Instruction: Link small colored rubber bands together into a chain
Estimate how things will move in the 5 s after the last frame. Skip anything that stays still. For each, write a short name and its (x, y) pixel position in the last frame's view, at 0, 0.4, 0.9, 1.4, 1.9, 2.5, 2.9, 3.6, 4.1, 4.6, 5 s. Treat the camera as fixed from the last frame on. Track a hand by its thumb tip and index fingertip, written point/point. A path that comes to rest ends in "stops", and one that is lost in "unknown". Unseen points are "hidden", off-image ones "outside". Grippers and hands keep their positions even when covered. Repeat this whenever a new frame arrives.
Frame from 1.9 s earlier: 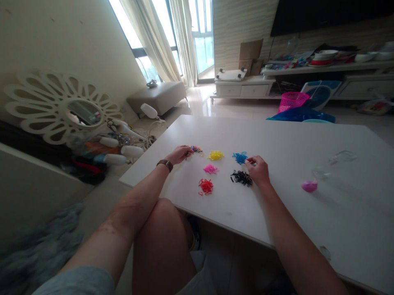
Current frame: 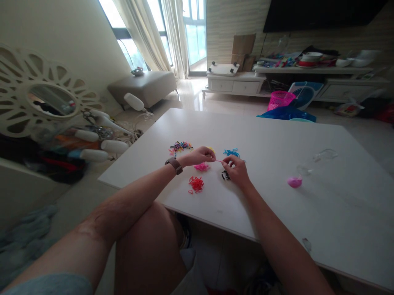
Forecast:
pink rubber band: (219, 161) (219, 159) (220, 161) (220, 163) (220, 162) (219, 161) (201, 161) hidden hidden hidden hidden
left hand: (216, 161)/(214, 162) (213, 159)/(210, 160) (219, 163)/(219, 162) (219, 163)/(219, 164) (218, 163)/(219, 164) (216, 161)/(216, 162) (201, 160)/(200, 160) (217, 153)/(219, 164) (215, 170)/(221, 165) (215, 173)/(221, 166) (217, 166)/(217, 166)
right hand: (223, 162)/(223, 164) (226, 160)/(226, 163) (223, 162)/(223, 164) (222, 163)/(222, 165) (221, 163)/(221, 165) (222, 162)/(222, 164) (225, 161)/(225, 162) (222, 163)/(221, 165) (215, 169)/(214, 168) (216, 169)/(215, 169) (220, 165)/(218, 166)

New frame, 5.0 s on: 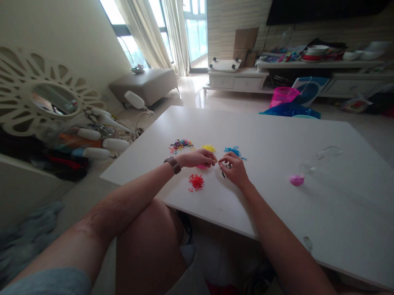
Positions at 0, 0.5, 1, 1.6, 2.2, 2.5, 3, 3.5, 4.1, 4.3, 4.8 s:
yellow rubber band: (216, 162) (205, 150) (206, 150) hidden hidden hidden hidden hidden hidden hidden hidden
left hand: (217, 164)/(217, 164) (208, 145)/(205, 148) (203, 151)/(206, 148) (206, 170)/(211, 164) (218, 166)/(220, 160) (219, 158)/(218, 157) (193, 142)/(194, 141) (174, 139)/(175, 138) (180, 148)/(180, 147) (179, 148)/(179, 146) (178, 144)/(178, 145)
right hand: (220, 163)/(218, 164) (221, 161)/(220, 160) (223, 160)/(221, 162) (223, 162)/(221, 163) (215, 167)/(216, 166) (228, 160)/(228, 161) (229, 165)/(227, 165) (224, 173)/(222, 174) (223, 168)/(222, 165) stops

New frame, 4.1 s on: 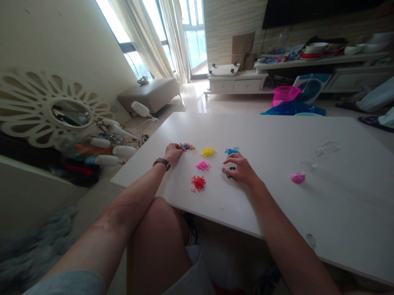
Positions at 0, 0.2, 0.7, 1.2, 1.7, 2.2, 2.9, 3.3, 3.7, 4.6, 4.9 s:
black rubber band: hidden hidden hidden hidden hidden hidden hidden (195, 152) (204, 153) (227, 159) (230, 165)
left hand: (183, 152)/(183, 150) (182, 151)/(182, 149) (181, 148)/(181, 148) (183, 152)/(182, 151) (182, 149)/(181, 149) (184, 147)/(182, 148) (196, 153)/(196, 153) (195, 153)/(195, 152) (205, 155)/(202, 152) (219, 165)/(217, 159) (216, 163)/(215, 159)
right hand: (224, 168)/(223, 165) (224, 168)/(223, 166) (224, 167)/(224, 167) (224, 168)/(224, 167) (224, 167)/(224, 167) (224, 167)/(224, 168) (224, 168)/(224, 168) (224, 168)/(224, 168) (224, 167)/(223, 167) (230, 160)/(230, 162) (233, 163)/(231, 164)

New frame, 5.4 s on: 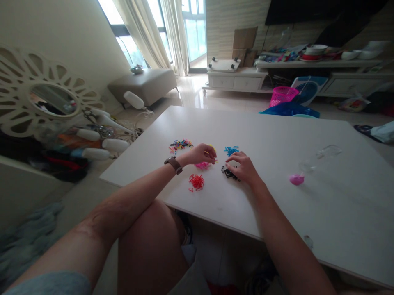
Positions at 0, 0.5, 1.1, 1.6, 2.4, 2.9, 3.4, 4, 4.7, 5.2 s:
pink rubber band: (215, 161) (218, 160) (202, 156) hidden hidden hidden hidden hidden hidden hidden
yellow rubber band: (217, 161) (222, 163) (224, 163) (220, 153) (209, 146) hidden hidden hidden hidden hidden
left hand: (216, 163)/(215, 158) (216, 163)/(216, 159) (201, 158)/(203, 156) (188, 141)/(190, 141) (180, 144)/(182, 142) (183, 150)/(184, 147) (183, 150)/(184, 149) (184, 149)/(185, 149) (190, 151)/(191, 154) (193, 150)/(192, 152)
right hand: (226, 164)/(225, 164) (222, 163)/(222, 166) (225, 162)/(224, 165) (221, 153)/(221, 155) (208, 146)/(209, 148) (211, 163)/(209, 162) (212, 165)/(208, 165) (212, 167)/(208, 168) (211, 176)/(208, 178) (237, 214)/(230, 215)

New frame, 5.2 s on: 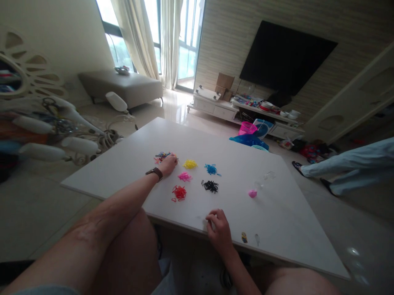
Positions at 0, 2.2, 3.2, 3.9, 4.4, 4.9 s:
light red rubber band: hidden hidden hidden hidden (212, 170) (217, 179)
left hand: (176, 164)/(175, 166) (176, 164)/(177, 166) (186, 162)/(189, 161) (186, 162)/(190, 160) (210, 173)/(216, 169) (216, 184)/(220, 182)

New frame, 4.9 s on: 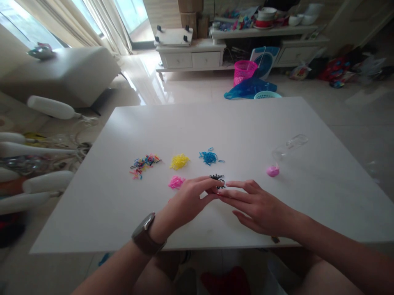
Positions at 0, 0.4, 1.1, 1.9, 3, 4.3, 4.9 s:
light red rubber band: (218, 193) (226, 208) (198, 214) (188, 220) stops
black rubber band: hidden hidden (189, 182) (198, 184) hidden hidden hidden
left hand: (219, 194)/(225, 188) (224, 207)/(230, 203) (188, 185)/(191, 184) (194, 184)/(200, 182) (187, 184)/(194, 181) (154, 179)/(151, 168) (154, 178)/(149, 163)
right hand: (238, 209)/(217, 196) (245, 228)/(226, 213) (217, 232)/(199, 218) (216, 207)/(198, 191) (224, 200)/(216, 191) (227, 208)/(215, 202) (227, 209)/(215, 203)

